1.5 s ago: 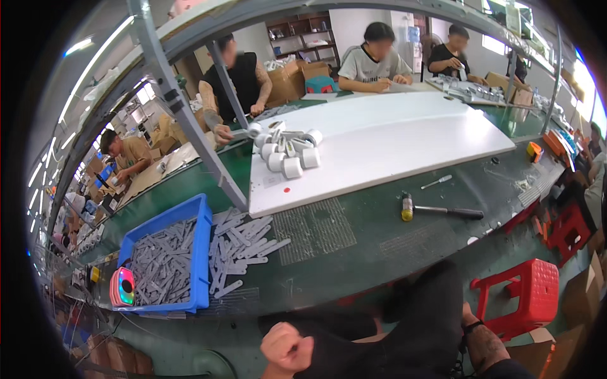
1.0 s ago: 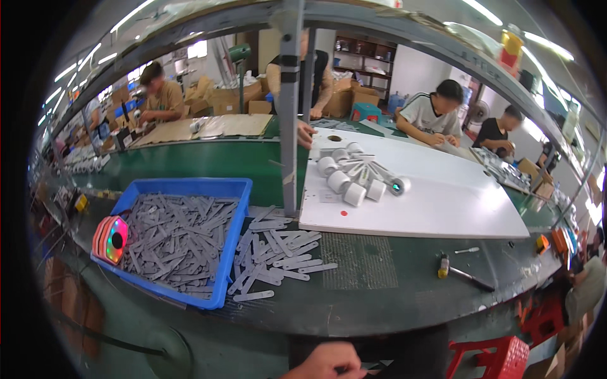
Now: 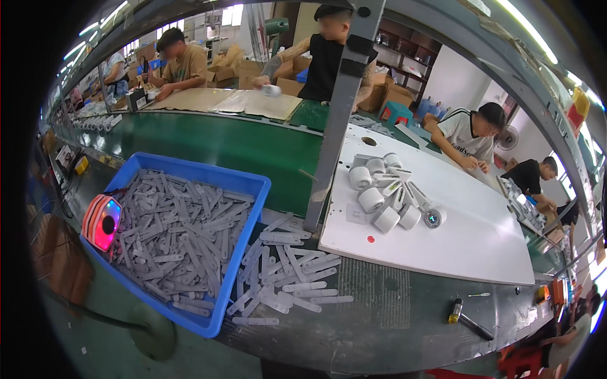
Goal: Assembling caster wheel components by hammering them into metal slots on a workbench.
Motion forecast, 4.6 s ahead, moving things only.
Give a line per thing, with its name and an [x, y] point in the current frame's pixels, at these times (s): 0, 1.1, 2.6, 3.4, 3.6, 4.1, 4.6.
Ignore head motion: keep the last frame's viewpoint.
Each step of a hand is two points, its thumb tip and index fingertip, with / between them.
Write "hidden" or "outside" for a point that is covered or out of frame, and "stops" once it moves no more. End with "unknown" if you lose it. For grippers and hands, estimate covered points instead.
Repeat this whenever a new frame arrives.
left hand: outside [405, 367]/[394, 362] outside [353, 370]/[341, 374] [320, 337]/[312, 341] [312, 320]/[308, 317] [369, 315]/[353, 312]
right hand: [458, 372]/[456, 372] [442, 356]/[441, 353] outside [468, 323]/[477, 316] [467, 324]/[474, 321] [469, 318]/[477, 317] [469, 307]/[483, 297]

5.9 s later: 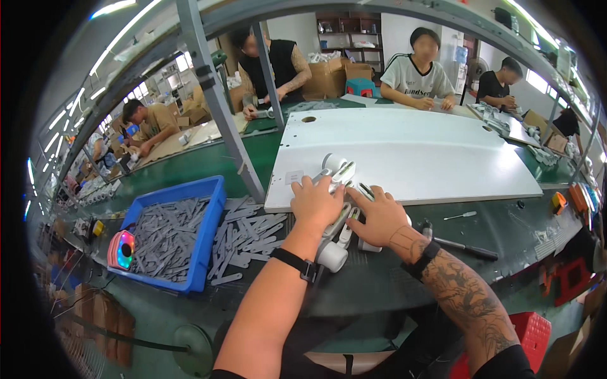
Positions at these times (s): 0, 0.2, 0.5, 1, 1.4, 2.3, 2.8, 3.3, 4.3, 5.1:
yellow and black mallet: [450, 244] [450, 244] [450, 244] [450, 244] [450, 244] [450, 244] [450, 244] [448, 233] [446, 279] [430, 272]
white handheld fan 1: hidden hidden hidden hidden [345, 254] [371, 296] [395, 268] [400, 258] [392, 273] [398, 281]
white handheld fan 2: [337, 244] [339, 251] [344, 242] [342, 261] [372, 269] [390, 268] [389, 251] stops
white handheld fan 3: [365, 237] [373, 242] [373, 234] [401, 264] [395, 258] [397, 248] [384, 233] stops
white handheld fan 4: hidden hidden [393, 222] [419, 248] [402, 241] [393, 231] [370, 224] stops
white handheld fan 5: hidden [322, 241] [326, 222] stops
white handheld fan with gray cover: [318, 180] [321, 188] [320, 199] stops
gray cover strip 1: hidden hidden hidden hidden hidden hidden hidden [290, 243] [372, 277] [380, 276]
left hand: [342, 191]/[327, 183] [340, 202]/[323, 186] [350, 264]/[344, 233] [350, 281]/[330, 250] [356, 277]/[350, 254] [365, 299]/[383, 244] [377, 284]/[372, 246] [288, 244]/[287, 242] [384, 270]/[384, 264] [388, 274]/[386, 269]
right hand: [348, 222]/[351, 193] [355, 228]/[361, 198] [365, 258]/[381, 223] [407, 291]/[409, 257] [394, 281]/[401, 248] [369, 323]/[382, 270] [405, 288]/[413, 250] [472, 251]/[477, 241] [461, 316]/[461, 297] [456, 313]/[454, 285]

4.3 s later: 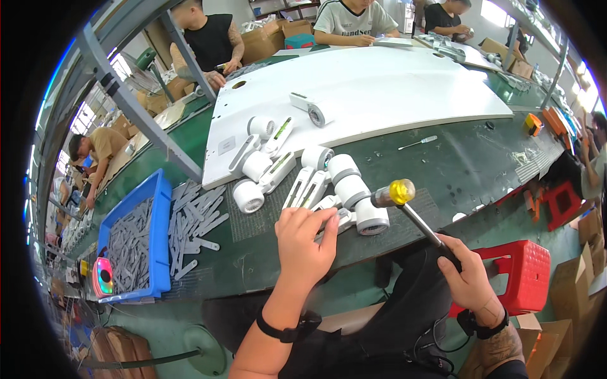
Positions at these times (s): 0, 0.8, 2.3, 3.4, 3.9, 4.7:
yellow and black mallet: [414, 218] [396, 215] [366, 206] [422, 163] [376, 236] [351, 225]
white handheld fan 1: [358, 220] [366, 226] [344, 237] [353, 240] [352, 245] [347, 236]
gray cover strip 1: [324, 230] [334, 228] [307, 240] [313, 242] stops
left hand: [337, 219]/[335, 213] [342, 224]/[338, 219] [318, 241]/[315, 233] [322, 248]/[316, 243] [322, 255]/[311, 245] [306, 262]/[293, 248]
right hand: [442, 259]/[438, 236] [435, 257]/[425, 223] [411, 243]/[396, 207] [439, 239]/[422, 204] [428, 262]/[407, 231] [392, 265]/[365, 238]

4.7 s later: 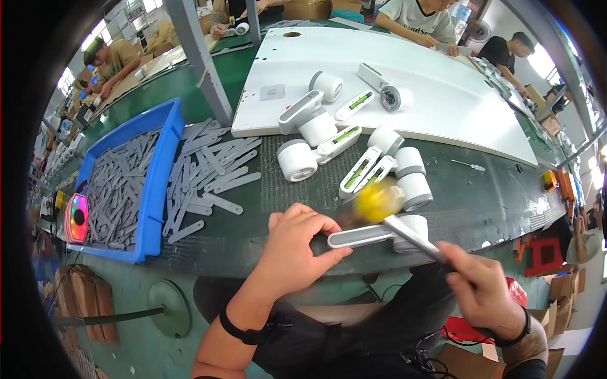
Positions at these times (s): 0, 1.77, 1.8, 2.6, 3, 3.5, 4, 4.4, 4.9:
yellow and black mallet: [400, 226] [456, 200] [452, 194] [428, 181] [406, 198] [400, 197] [425, 185] [376, 223] [390, 202]
white handheld fan 2: [408, 193] [422, 190] [420, 190] [411, 188] [395, 192] [390, 197] [384, 194] [383, 194] [391, 199]
gray cover strip 2: hidden [369, 198] [368, 199] [370, 204] [356, 206] [359, 207] [363, 206] [367, 206] [358, 211]
left hand: [344, 254]/[333, 236] [376, 200]/[377, 192] [374, 200]/[375, 191] [372, 214]/[364, 199] [345, 223]/[340, 207] [350, 223]/[343, 208] [344, 227]/[334, 211] [345, 227]/[334, 210] [344, 231]/[328, 213]
right hand: [441, 279]/[427, 247] [478, 258]/[478, 230] [479, 253]/[479, 222] [476, 238]/[468, 204] [461, 254]/[451, 218] [453, 246]/[441, 212] [459, 246]/[451, 210] [445, 259]/[432, 226] [445, 255]/[437, 219]

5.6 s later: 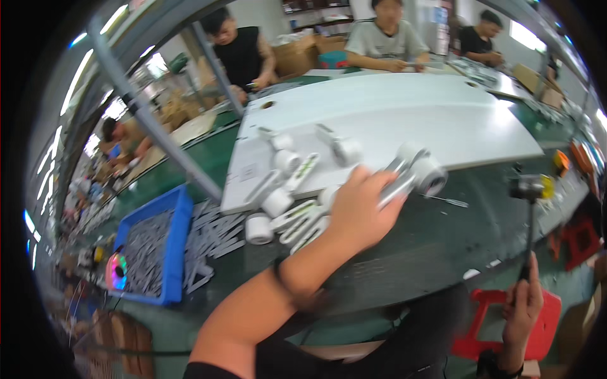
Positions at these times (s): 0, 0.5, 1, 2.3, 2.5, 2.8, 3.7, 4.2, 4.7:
yellow and black mallet: [530, 218] [504, 220] [435, 189] [395, 223] [390, 255] [371, 275] [386, 256] [353, 286] [331, 282]
white handheld fan 1: [414, 182] [393, 88] [393, 88] hidden hidden hidden hidden hidden hidden
white handheld fan 2: [400, 164] [331, 91] [331, 91] hidden hidden hidden hidden hidden hidden
white handheld fan 3: [318, 232] [318, 232] [318, 232] [344, 269] [342, 271] [346, 274] [346, 274] [355, 272] [359, 265]
white handheld fan 4: [313, 212] [313, 212] [313, 212] [329, 251] [316, 250] stops
gray cover strip 3: hidden hidden [251, 237] [325, 274] [321, 277] [323, 281] [321, 278] [320, 280] [329, 273]
left hand: [399, 198]/[391, 177] [272, 209]/[266, 203] [253, 246]/[255, 246] [329, 276]/[331, 265] [328, 277]/[328, 269] [330, 287]/[326, 277] [318, 293]/[304, 276] stops
right hand: [524, 282]/[532, 255] [499, 281]/[505, 255] [431, 256]/[443, 219] [416, 286]/[415, 237] [437, 300]/[427, 267] [421, 318]/[410, 286] [429, 315]/[421, 280] [409, 321]/[389, 291] [393, 315]/[372, 287]

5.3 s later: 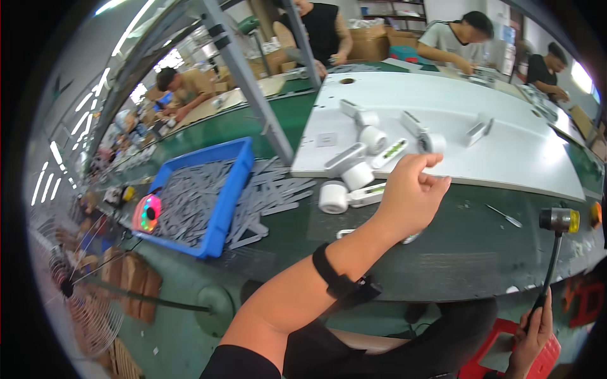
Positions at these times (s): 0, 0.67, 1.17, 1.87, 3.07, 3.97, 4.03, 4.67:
yellow and black mallet: [556, 246] [499, 245] [438, 236] [415, 240] [395, 222] [520, 268] [519, 273] [459, 282]
white handheld fan 3: [480, 130] [478, 89] stops
white handheld fan 4: [372, 234] [372, 234] [387, 234] [393, 233] [388, 226] [463, 146] [473, 133] [490, 105]
white handheld fan 6: [383, 148] [383, 148] [383, 148] [383, 148] [383, 148] [383, 148] [383, 148] [390, 185]
gray cover strip 4: hidden [308, 188] [366, 242] [370, 238] [371, 236] hidden hidden hidden
left hand: [448, 181]/[439, 162] [316, 201]/[315, 194] [378, 242]/[383, 234] [380, 242]/[375, 234] [361, 252]/[348, 238] [445, 160]/[430, 154] [439, 156]/[424, 148] [377, 213]/[376, 176]
right hand: [540, 308]/[550, 287] [501, 302]/[505, 276] [466, 287]/[468, 256] [460, 291]/[454, 255] [433, 283]/[420, 250] [508, 321]/[518, 299] [507, 323]/[517, 302] [467, 311]/[480, 282]

